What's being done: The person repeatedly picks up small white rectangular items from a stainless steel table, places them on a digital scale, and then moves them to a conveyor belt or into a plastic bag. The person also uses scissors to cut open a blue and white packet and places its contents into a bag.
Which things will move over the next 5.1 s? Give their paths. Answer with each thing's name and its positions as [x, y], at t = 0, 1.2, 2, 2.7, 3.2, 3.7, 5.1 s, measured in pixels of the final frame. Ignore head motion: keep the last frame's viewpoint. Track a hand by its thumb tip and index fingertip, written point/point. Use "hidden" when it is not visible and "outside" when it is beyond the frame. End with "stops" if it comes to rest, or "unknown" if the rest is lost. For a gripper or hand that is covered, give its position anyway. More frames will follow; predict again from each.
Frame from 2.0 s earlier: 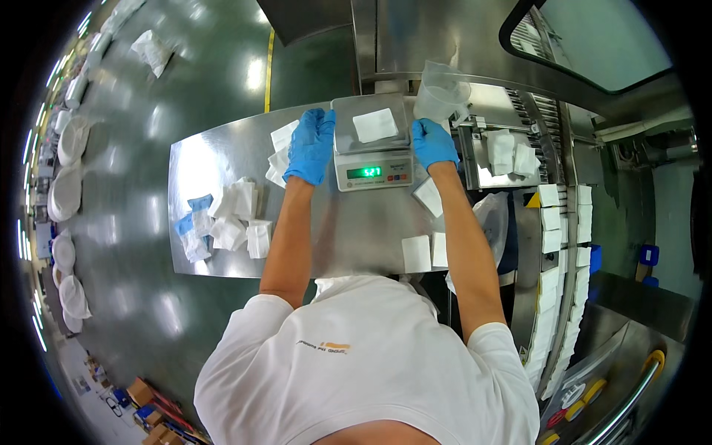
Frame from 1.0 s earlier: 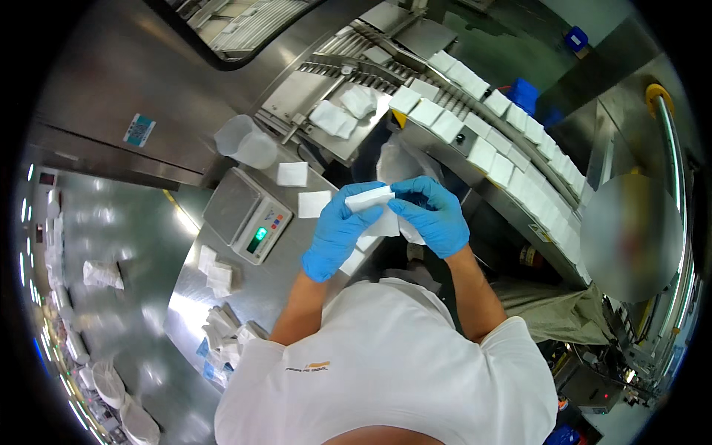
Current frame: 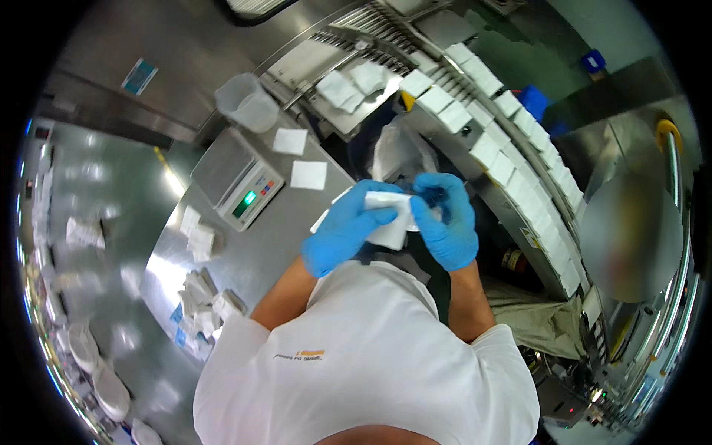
white folded pad stack: [228, 305] [228, 305] [227, 300] [251, 272] [240, 185] [224, 171] [235, 178]
white folded pad stack: hidden hidden [231, 305] [263, 291] [255, 276] [251, 284] [251, 284]
left hand: [392, 215]/[393, 191] [301, 245]/[297, 234] [238, 299]/[228, 311] [250, 287]/[253, 279] [245, 281]/[253, 281] [205, 240]/[203, 234] [225, 183]/[224, 178]
right hand: [413, 203]/[422, 184] [459, 88]/[460, 94] [275, 233]/[274, 230] [264, 283]/[247, 265] [240, 174]/[240, 167] [244, 145]/[247, 140] [239, 175]/[248, 159]

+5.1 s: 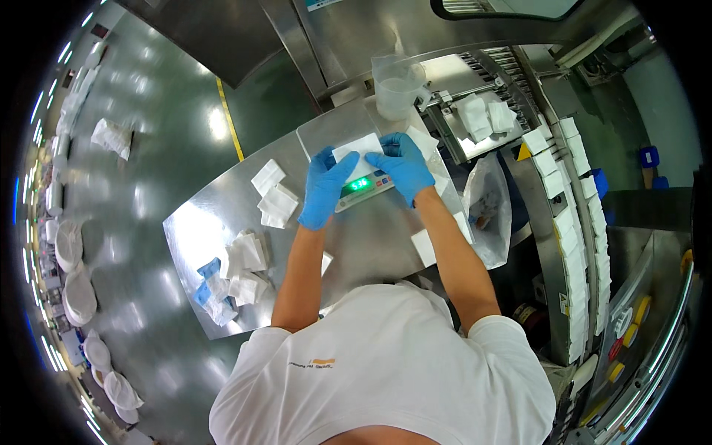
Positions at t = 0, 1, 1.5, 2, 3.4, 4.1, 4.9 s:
white folded pad stack: [358, 155] [428, 145] [428, 161] [360, 150] [495, 169] hidden hidden
white folded pad stack: [325, 263] [325, 263] [325, 263] [325, 263] [325, 263] [342, 255] [346, 138]
left hand: [350, 156]/[343, 148] [425, 155]/[421, 135] [423, 169]/[420, 157] [325, 209]/[319, 199] [320, 245]/[302, 223] [349, 247]/[333, 238] [311, 146]/[300, 134]
right hand: [369, 155]/[377, 141] [428, 165]/[429, 153] [433, 177]/[433, 161] [374, 145]/[375, 142] [509, 172]/[506, 168] [560, 178]/[559, 175] [387, 123]/[392, 123]

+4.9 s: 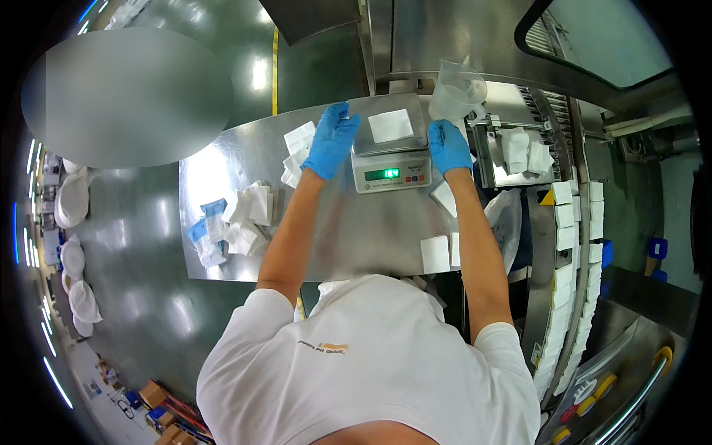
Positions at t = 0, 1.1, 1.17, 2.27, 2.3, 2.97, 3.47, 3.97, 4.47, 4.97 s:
white folded pad stack: [390, 126] [452, 124] [459, 135] [406, 256] stops
white folded pad stack: [296, 167] [296, 167] [296, 167] [296, 167] [296, 167] [316, 174] [382, 125] [383, 126] [378, 126] [386, 207]
white folded pad stack: hidden hidden hidden hidden hidden [298, 179] [318, 224] [309, 228] stops
left hand: [355, 122]/[348, 107] [443, 135]/[438, 124] [451, 149]/[448, 134] [390, 241]/[393, 225] [383, 236]/[383, 222] [303, 175]/[298, 166] [310, 217]/[317, 204] [310, 202]/[306, 189] [320, 198]/[316, 179] [310, 235]/[310, 217]
right hand: [434, 125]/[437, 127] [462, 140]/[459, 125] [464, 154]/[462, 140] [359, 196]/[362, 184] [346, 193]/[351, 180] [321, 178]/[334, 171] [396, 123]/[405, 117] [391, 112]/[411, 98] [369, 123]/[393, 101] [392, 212]/[403, 206]

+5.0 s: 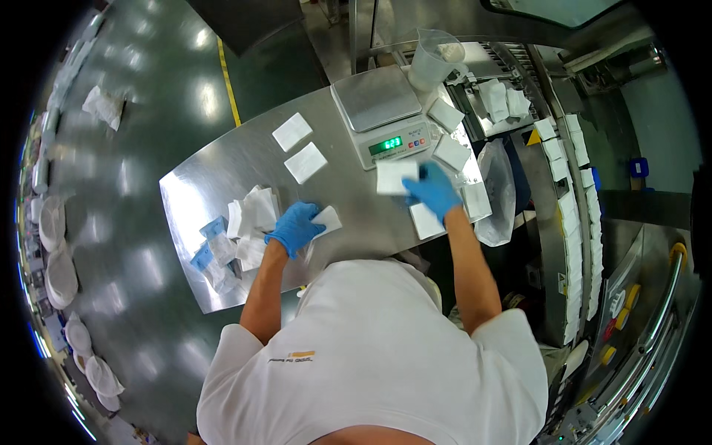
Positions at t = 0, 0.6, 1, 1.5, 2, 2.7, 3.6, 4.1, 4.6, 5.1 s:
white folded pad stack: [396, 177] [386, 229] stops
white folded pad stack: [326, 220] [371, 98] [369, 99] [375, 99] [413, 110] [463, 140] [402, 192] stops
white folded pad stack: [305, 162] [305, 162] [305, 162] [305, 162] [305, 162] [305, 162] [305, 162] [335, 131] [370, 104] [370, 104]
left hand: [323, 227]/[318, 209] [355, 88]/[349, 67] [334, 85]/[328, 75] [360, 86]/[354, 76] [415, 110]/[406, 98] [460, 143]/[458, 133] [340, 165]/[329, 152] [337, 137]/[328, 127] [346, 96]/[329, 88] [356, 93]/[334, 84]
right hand: [402, 180]/[409, 174] [419, 216]/[424, 214] [435, 102]/[435, 104] [409, 85]/[419, 92] [430, 112]/[435, 117] [457, 154]/[460, 144] [409, 199]/[410, 192] [384, 197]/[387, 189] [437, 122]/[435, 122] [415, 90]/[417, 93]

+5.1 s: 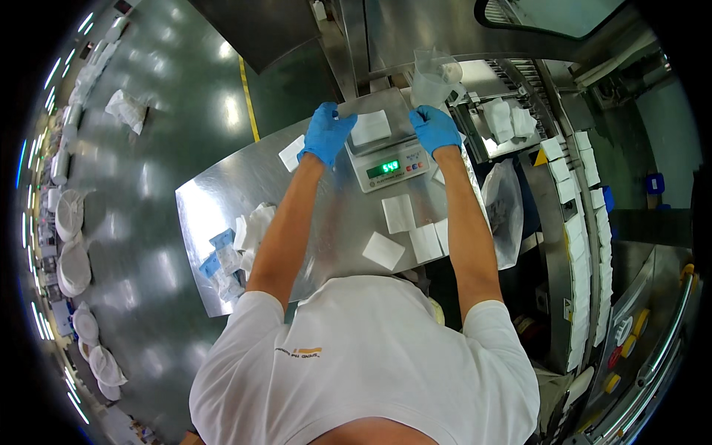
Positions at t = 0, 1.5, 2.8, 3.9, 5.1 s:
white folded pad stack: [369, 128] [426, 136] [392, 129] [455, 146] [371, 215]
left hand: [355, 117]/[336, 107] [419, 136]/[421, 128] [385, 122]/[376, 108] [445, 150]/[458, 132] [352, 223]/[336, 203]
right hand: [414, 113]/[417, 115] [477, 184]/[477, 165] [415, 122]/[424, 128] [469, 177]/[471, 157] [399, 258]/[409, 239]

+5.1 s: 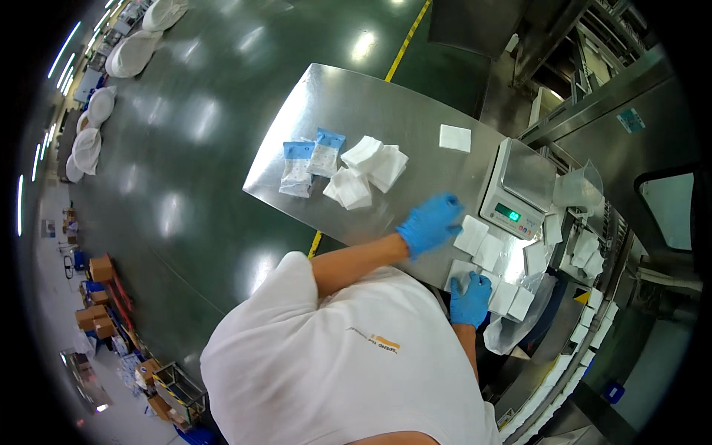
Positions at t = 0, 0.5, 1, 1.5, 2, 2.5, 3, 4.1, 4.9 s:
white folded pad stack: [362, 152] [362, 144] [481, 208] [530, 175] [536, 178] [532, 178] [547, 204] [558, 280] hidden
white folded pad stack: hidden [359, 148] [451, 186] [423, 208] [420, 227] stops
left hand: [452, 228]/[454, 202] [372, 165]/[357, 129] [456, 180]/[463, 176] [423, 223]/[433, 185] [511, 177]/[509, 152] [527, 169]/[518, 151] [544, 206]/[543, 199] [554, 278]/[563, 266] [385, 191]/[387, 188]
right hand: [455, 282]/[473, 274] [417, 234]/[428, 218] [470, 222]/[489, 204] [536, 171]/[535, 173] [561, 203]/[556, 202] [541, 185]/[544, 193] [551, 217]/[545, 210] [552, 284]/[550, 279] [591, 328]/[590, 328]

